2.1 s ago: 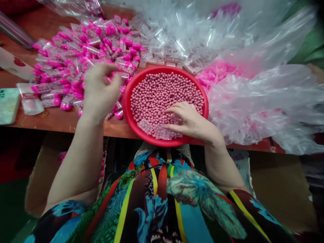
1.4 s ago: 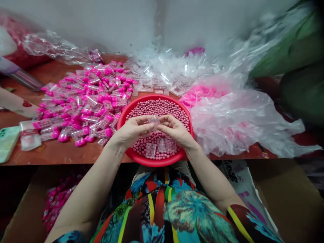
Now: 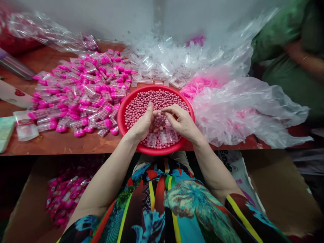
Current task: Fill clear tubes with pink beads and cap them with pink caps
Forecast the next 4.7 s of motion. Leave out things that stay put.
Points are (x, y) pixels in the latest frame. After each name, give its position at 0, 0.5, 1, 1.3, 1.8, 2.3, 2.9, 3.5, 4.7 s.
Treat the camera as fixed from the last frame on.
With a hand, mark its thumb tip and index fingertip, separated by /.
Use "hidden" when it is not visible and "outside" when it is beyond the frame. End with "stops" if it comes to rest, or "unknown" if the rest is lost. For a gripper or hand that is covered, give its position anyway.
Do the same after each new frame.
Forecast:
clear plastic bag of pink caps: (230, 108) (230, 108) (238, 86) (248, 87) (238, 92) stops
clear plastic tube: (157, 119) (151, 117) (154, 115) (153, 112) (152, 109) (160, 115) (168, 119) (166, 121) (171, 124)
pink cap: hidden hidden hidden hidden (218, 135) (219, 130) (168, 108) (163, 112) (173, 116)
left hand: (156, 100)/(168, 114) (157, 110)/(156, 115) (159, 111)/(157, 112) unknown
right hand: (168, 114)/(161, 113) (179, 153)/(176, 156) (228, 115)/(221, 106) (207, 131)/(204, 122) (217, 139)/(218, 139) (225, 135)/(219, 133) (175, 113)/(172, 111) (171, 116)/(164, 113) (162, 131)/(169, 110)

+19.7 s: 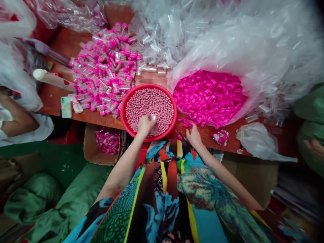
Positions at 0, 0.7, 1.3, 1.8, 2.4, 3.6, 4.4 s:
clear plastic tube: (152, 118) (149, 117) (150, 120) (151, 122) (155, 126) (165, 121) (167, 122)
pink cap: hidden hidden hidden hidden (189, 124) (164, 110) (167, 114)
left hand: (155, 121)/(153, 120) (153, 119)/(151, 115) (149, 123)/(150, 116) (150, 124)/(151, 119) (156, 118)/(156, 121) (167, 117)/(165, 115) (166, 116)/(166, 118)
right hand: (187, 131)/(188, 126) (184, 128)/(183, 124) (151, 116)/(148, 114) (151, 118)/(150, 117) (192, 128)/(189, 129) (169, 116)/(164, 114) (162, 130)/(164, 108)

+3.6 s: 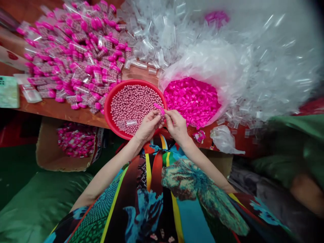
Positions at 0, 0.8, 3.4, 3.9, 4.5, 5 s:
left hand: (164, 116)/(160, 114) (163, 115)/(162, 117) (148, 113)/(146, 108) (143, 113)/(144, 113) (149, 114)/(142, 110) (153, 109)/(148, 107)
right hand: (166, 115)/(160, 113) (156, 129)/(161, 107) (146, 115)/(140, 108) (180, 121)/(176, 118) (170, 120)/(169, 119) (179, 115)/(176, 114)

